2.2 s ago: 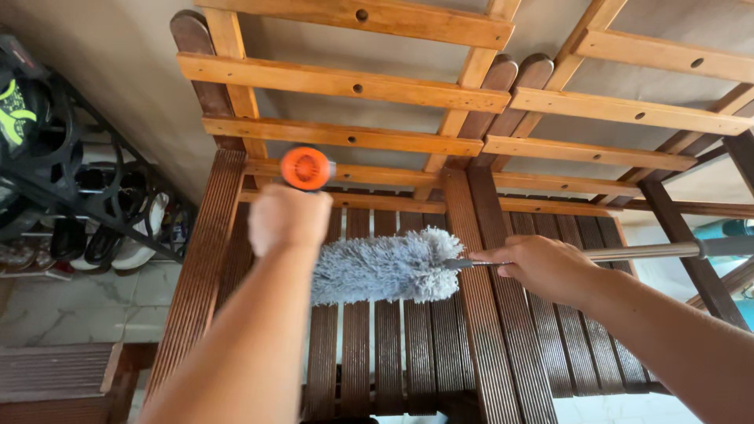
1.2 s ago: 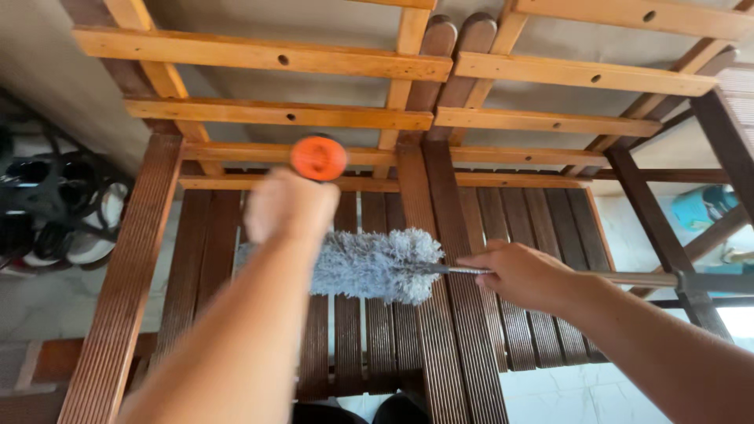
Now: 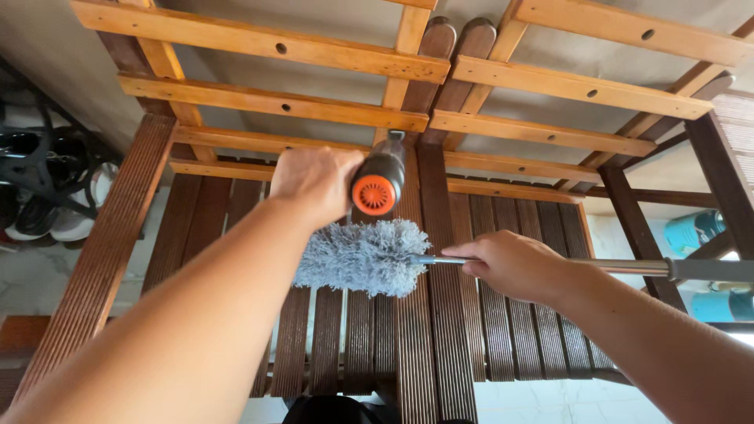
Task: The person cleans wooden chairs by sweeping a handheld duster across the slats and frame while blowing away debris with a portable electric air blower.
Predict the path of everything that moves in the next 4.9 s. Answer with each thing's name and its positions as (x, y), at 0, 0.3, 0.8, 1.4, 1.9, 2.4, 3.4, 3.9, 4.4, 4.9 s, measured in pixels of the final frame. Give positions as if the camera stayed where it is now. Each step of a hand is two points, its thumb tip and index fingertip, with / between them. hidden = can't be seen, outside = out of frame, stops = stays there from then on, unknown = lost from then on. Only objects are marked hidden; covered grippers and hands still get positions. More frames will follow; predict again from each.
black and orange air blower: (378, 180) (337, 183) (344, 171) (258, 175) (137, 171) (170, 165) (239, 109) (230, 112) (378, 165) (367, 188)
gray fluffy duster with metal handle: (375, 257) (374, 259) (372, 256) (348, 254) (318, 252) (329, 253) (364, 255) (369, 253) (382, 252) (384, 254)
left hand: (354, 185)/(353, 175) (301, 182)/(311, 174) (310, 166)/(332, 151) (260, 184)/(241, 185) (190, 163)/(189, 175) (219, 172)/(220, 190) (252, 153)/(234, 153) (242, 157)/(219, 157) (361, 188)/(351, 184) (372, 214)/(349, 208)
right hand: (466, 272)/(450, 261) (461, 273)/(444, 258) (461, 271)/(445, 255) (435, 263)/(422, 249) (408, 261)/(389, 248) (419, 266)/(394, 247) (457, 268)/(439, 254) (462, 267)/(444, 254) (459, 262)/(439, 249) (463, 269)/(444, 253)

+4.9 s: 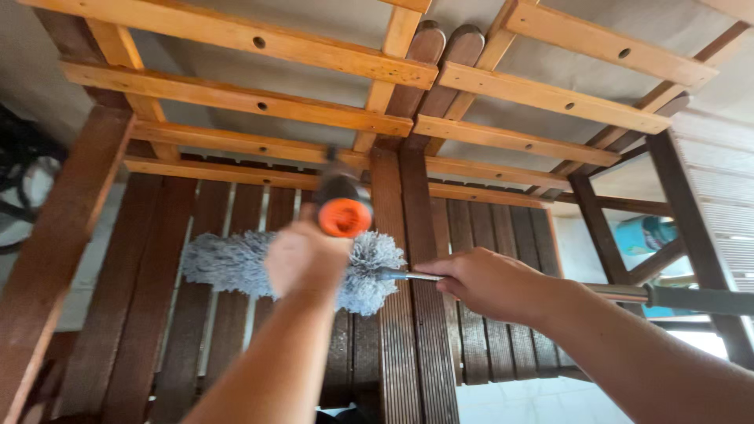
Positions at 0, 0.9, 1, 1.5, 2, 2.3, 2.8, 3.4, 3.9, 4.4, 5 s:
black and orange air blower: (342, 203) (280, 189) (229, 188) (143, 204) (120, 212) (163, 213) (158, 211) (183, 212) (160, 201) (231, 219) (247, 210)
gray fluffy duster with metal handle: (358, 272) (329, 266) (327, 267) (321, 267) (318, 271) (322, 266) (329, 264) (342, 269) (344, 272) (362, 278) (371, 277)
left hand: (346, 230)/(323, 222) (280, 218)/(257, 211) (250, 221)/(207, 220) (204, 186)/(209, 206) (154, 168)/(163, 183) (198, 179)/(204, 189) (190, 173)/(193, 185) (220, 174)/(221, 184) (206, 169)/(219, 175) (266, 189)/(277, 198) (280, 177)/(288, 180)
right hand: (438, 288)/(418, 271) (426, 283)/(408, 265) (417, 280)/(391, 257) (416, 284)/(390, 261) (412, 285)/(385, 263) (417, 281)/(399, 264) (424, 276)/(402, 259) (440, 282)/(415, 268) (443, 291)/(419, 275) (440, 292)/(413, 271) (447, 294)/(419, 273)

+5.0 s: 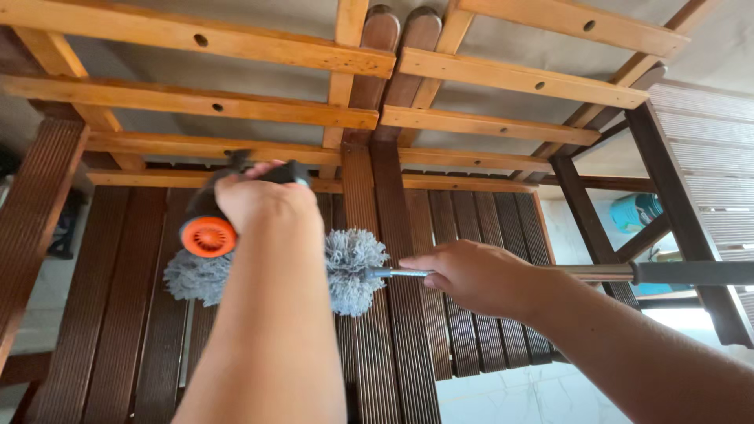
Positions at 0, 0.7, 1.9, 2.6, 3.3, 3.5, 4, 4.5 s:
black and orange air blower: (212, 214) (259, 200) (239, 145) (279, 147) (203, 152) (198, 149) (95, 159) (101, 206)
gray fluffy duster with metal handle: (344, 272) (381, 271) (318, 274) (316, 274) (312, 273) (305, 277) (275, 274) (269, 273)
left hand: (244, 177)/(251, 180) (295, 166)/(302, 179) (260, 183)/(247, 192) (276, 189)/(264, 193) (209, 200)/(197, 201) (203, 197)/(190, 201) (117, 200)/(80, 204) (137, 230)/(110, 238)
right hand: (421, 284)/(394, 264) (434, 290)/(414, 276) (415, 285)/(395, 268) (410, 281)/(386, 263) (410, 282)/(392, 266) (407, 284)/(386, 270) (379, 282)/(350, 263) (371, 283)/(355, 265)

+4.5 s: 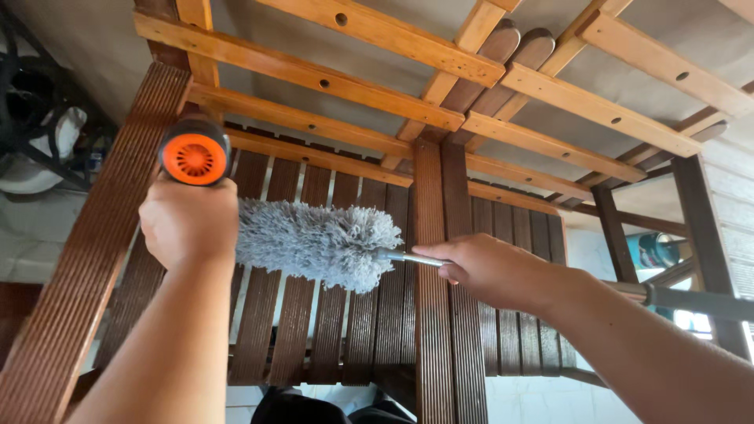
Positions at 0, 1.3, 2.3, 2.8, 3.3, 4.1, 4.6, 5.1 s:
black and orange air blower: (196, 152) (195, 176) (327, 143) (327, 145) (284, 150) (379, 193) (358, 186) (375, 185)
gray fluffy duster with metal handle: (339, 246) (353, 239) (370, 249) (373, 247) (377, 253) (377, 251) (373, 249) (365, 252)
left hand: (223, 182)/(195, 184) (215, 151)/(236, 161) (331, 179)/(306, 180) (326, 179)/(300, 179) (290, 175)/(263, 180) (345, 187)/(358, 178) (336, 180)/(349, 177) (354, 191)/(356, 175)
right hand: (440, 273)/(421, 254) (444, 269)/(416, 245) (468, 285)/(439, 257) (473, 285)/(449, 264) (479, 287)/(445, 264) (473, 288)/(440, 262) (472, 289)/(439, 261) (466, 291)/(436, 267)

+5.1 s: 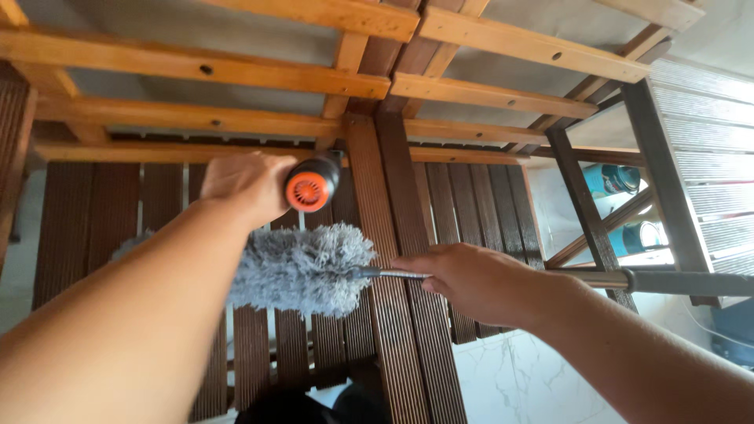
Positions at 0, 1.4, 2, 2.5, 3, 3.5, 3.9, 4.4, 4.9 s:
black and orange air blower: (312, 184) (126, 137) (218, 174) (265, 177) (109, 187) (111, 178) (71, 191) (52, 208) (60, 221)
gray fluffy duster with metal handle: (307, 270) (291, 267) (301, 272) (294, 275) (281, 274) (280, 273) (281, 274) (286, 276) (287, 275)
left hand: (289, 196)/(288, 177) (145, 188)/(98, 192) (213, 208)/(183, 218) (252, 200)/(247, 197) (120, 218)/(95, 212) (125, 207)/(110, 208) (125, 207)/(110, 215) (78, 174)/(106, 185) (73, 183)/(96, 186)
right hand: (423, 291)/(391, 267) (410, 284)/(380, 263) (419, 293)/(388, 268) (409, 293)/(375, 270) (423, 290)/(396, 273) (409, 292)/(366, 270) (422, 293)/(377, 274) (414, 296)/(369, 272) (422, 289)/(366, 268)

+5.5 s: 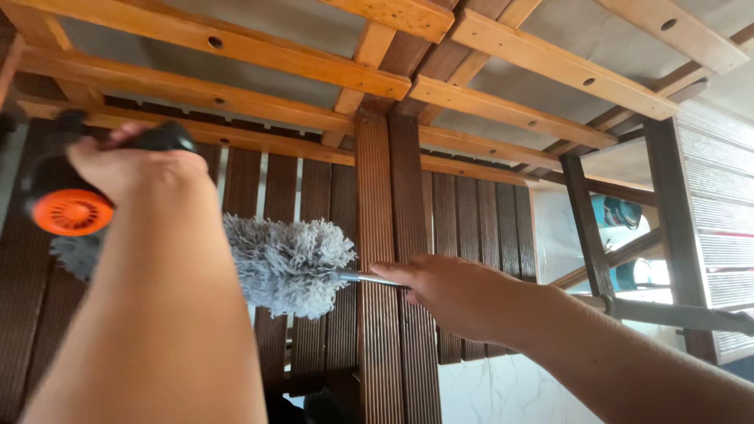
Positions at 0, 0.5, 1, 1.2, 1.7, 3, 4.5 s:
black and orange air blower: (68, 183) (154, 184) (216, 200) (220, 182) (319, 160) (269, 197) (245, 192)
gray fluffy duster with metal handle: (290, 266) (310, 267) (331, 290) (324, 284) (338, 288) (297, 289) (271, 277)
left hand: (76, 143)/(107, 144) (168, 147)/(186, 152) (257, 182)/(264, 195) (269, 190)/(271, 205) (325, 190)/(307, 185) (250, 174)/(248, 178) (220, 166)/(216, 174)
right hand: (410, 289)/(372, 268) (436, 300)/(386, 274) (450, 332)/(390, 295) (430, 324)/(394, 284) (432, 329)/(402, 290) (440, 331)/(389, 295) (383, 312)/(364, 278)

